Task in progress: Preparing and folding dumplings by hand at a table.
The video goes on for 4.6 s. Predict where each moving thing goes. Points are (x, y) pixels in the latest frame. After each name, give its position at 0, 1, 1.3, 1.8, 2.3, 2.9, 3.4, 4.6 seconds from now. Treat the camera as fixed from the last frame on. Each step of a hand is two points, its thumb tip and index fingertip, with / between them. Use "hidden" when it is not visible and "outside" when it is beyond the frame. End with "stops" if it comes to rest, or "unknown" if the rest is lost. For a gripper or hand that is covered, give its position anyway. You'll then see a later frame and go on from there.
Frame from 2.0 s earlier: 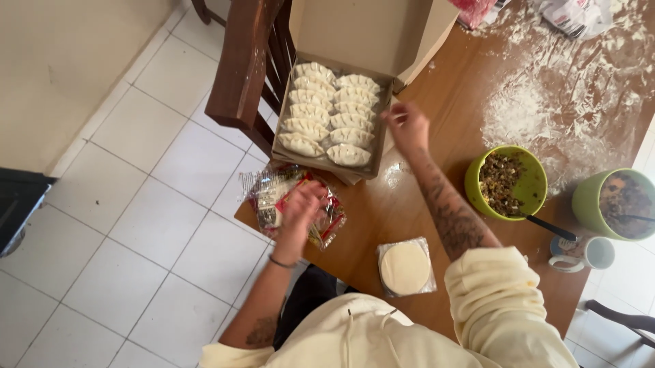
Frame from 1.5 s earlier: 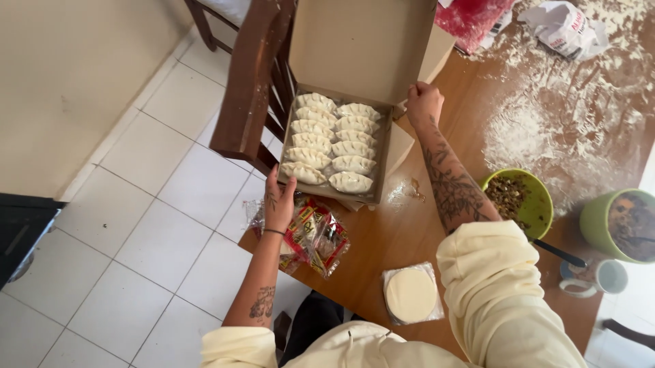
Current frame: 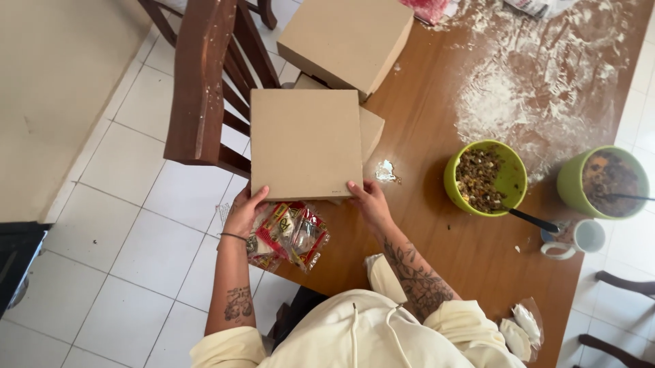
cardboard box of dumplings: (305, 143) (373, 44) (370, 32) (394, 106) stops
round dumpling wrapper: (385, 277) (385, 277) (385, 277) (385, 277) (385, 277) (385, 277) (386, 288) (392, 296)
left hand: (265, 188)/(261, 183) (318, 85)/(316, 85) (311, 79)/(307, 82) (310, 110)/(306, 110) (378, 254)/(380, 246) (392, 303)/(387, 290) (386, 297)/(382, 289) (372, 293)/(381, 276)
right hand: (353, 181)/(355, 179) (423, 85)/(412, 87) (418, 94)/(407, 93) (398, 214)/(402, 204) (402, 268)/(405, 268) (411, 278)/(411, 270) (408, 289)/(406, 283) (402, 300)/(398, 291)

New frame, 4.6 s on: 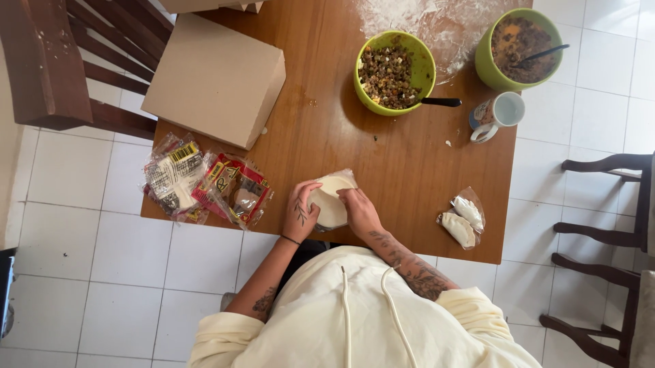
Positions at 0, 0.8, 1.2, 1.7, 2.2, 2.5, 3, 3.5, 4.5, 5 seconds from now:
round dumpling wrapper: (332, 199) (350, 160) (358, 172) (348, 170) (344, 168) (363, 165) (367, 165) (401, 173) (365, 166) (368, 162)
clear plastic separator sheet: hidden hidden hidden (384, 177) (392, 191) (392, 191) (403, 191) (416, 182) stops
left hand: (314, 203)/(317, 184) (355, 180)/(349, 161) (355, 179)/(353, 166) (324, 160)/(334, 162) (331, 160)/(337, 161) (349, 162)/(354, 159) (357, 167)/(359, 162) (393, 189)/(405, 186) (354, 161)/(366, 158) (340, 147)/(360, 153)
right hand: (346, 201)/(340, 195) (361, 179)/(357, 179) (364, 177)/(358, 180) (413, 181)/(408, 181) (420, 192)/(434, 180) (417, 190)/(427, 182) (428, 194)/(436, 182) (425, 165)/(389, 172) (381, 160)/(380, 139) (392, 151)/(390, 150)

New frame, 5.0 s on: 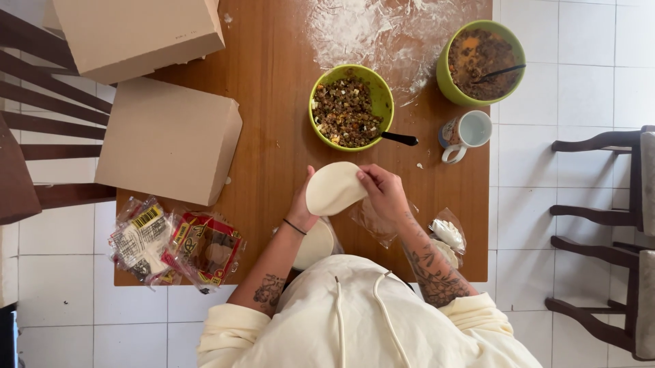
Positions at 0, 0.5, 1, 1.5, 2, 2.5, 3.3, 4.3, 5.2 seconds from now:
round dumpling wrapper: (335, 188) (367, 159) (331, 179) (317, 176) (311, 171) (304, 168) (303, 169) (330, 131) (330, 136)
black-handled spoon: (392, 137) (392, 137) (392, 137) (395, 121) (392, 103) (396, 110) (390, 119) (367, 142) (375, 149)
left hand: (310, 169)/(333, 170) (310, 171)/(335, 169) (316, 168)/(335, 149) (301, 161)/(320, 144) (294, 156)/(315, 140) (286, 155)/(307, 139) (286, 155)/(305, 138) (314, 111)/(333, 97) (315, 116)/(329, 102)
right hand: (360, 171)/(358, 169) (357, 174)/(353, 166) (315, 209)/(315, 184) (391, 117)/(392, 117) (413, 99)/(405, 106) (427, 104)/(414, 110) (418, 114)/(410, 120) (398, 152)/(398, 150) (398, 180)/(405, 173)

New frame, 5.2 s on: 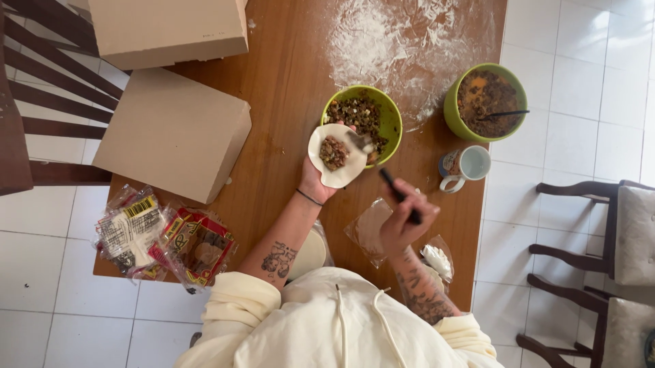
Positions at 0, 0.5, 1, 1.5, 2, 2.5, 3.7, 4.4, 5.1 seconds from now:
round dumpling wrapper: (337, 155) (338, 162) (350, 173) (362, 183) (353, 180) (351, 183) (369, 212) stops
black-handled spoon: (386, 177) (390, 157) (388, 148) stops
left hand: (325, 135)/(341, 123) (325, 140)/(345, 129) (341, 149)/(362, 141) (355, 162)/(376, 154) (343, 156)/(366, 150) (340, 160)/(361, 150) (358, 181)/(376, 175) (360, 182)/(388, 176) (368, 190)/(366, 186)
right hand: (400, 207)/(407, 202) (395, 161)/(398, 161) (448, 157)/(455, 160) (384, 179)/(377, 152) (369, 218)/(378, 176) (355, 250)/(355, 217) (384, 226)/(390, 194) (409, 229)/(393, 197) (392, 228)/(388, 195)

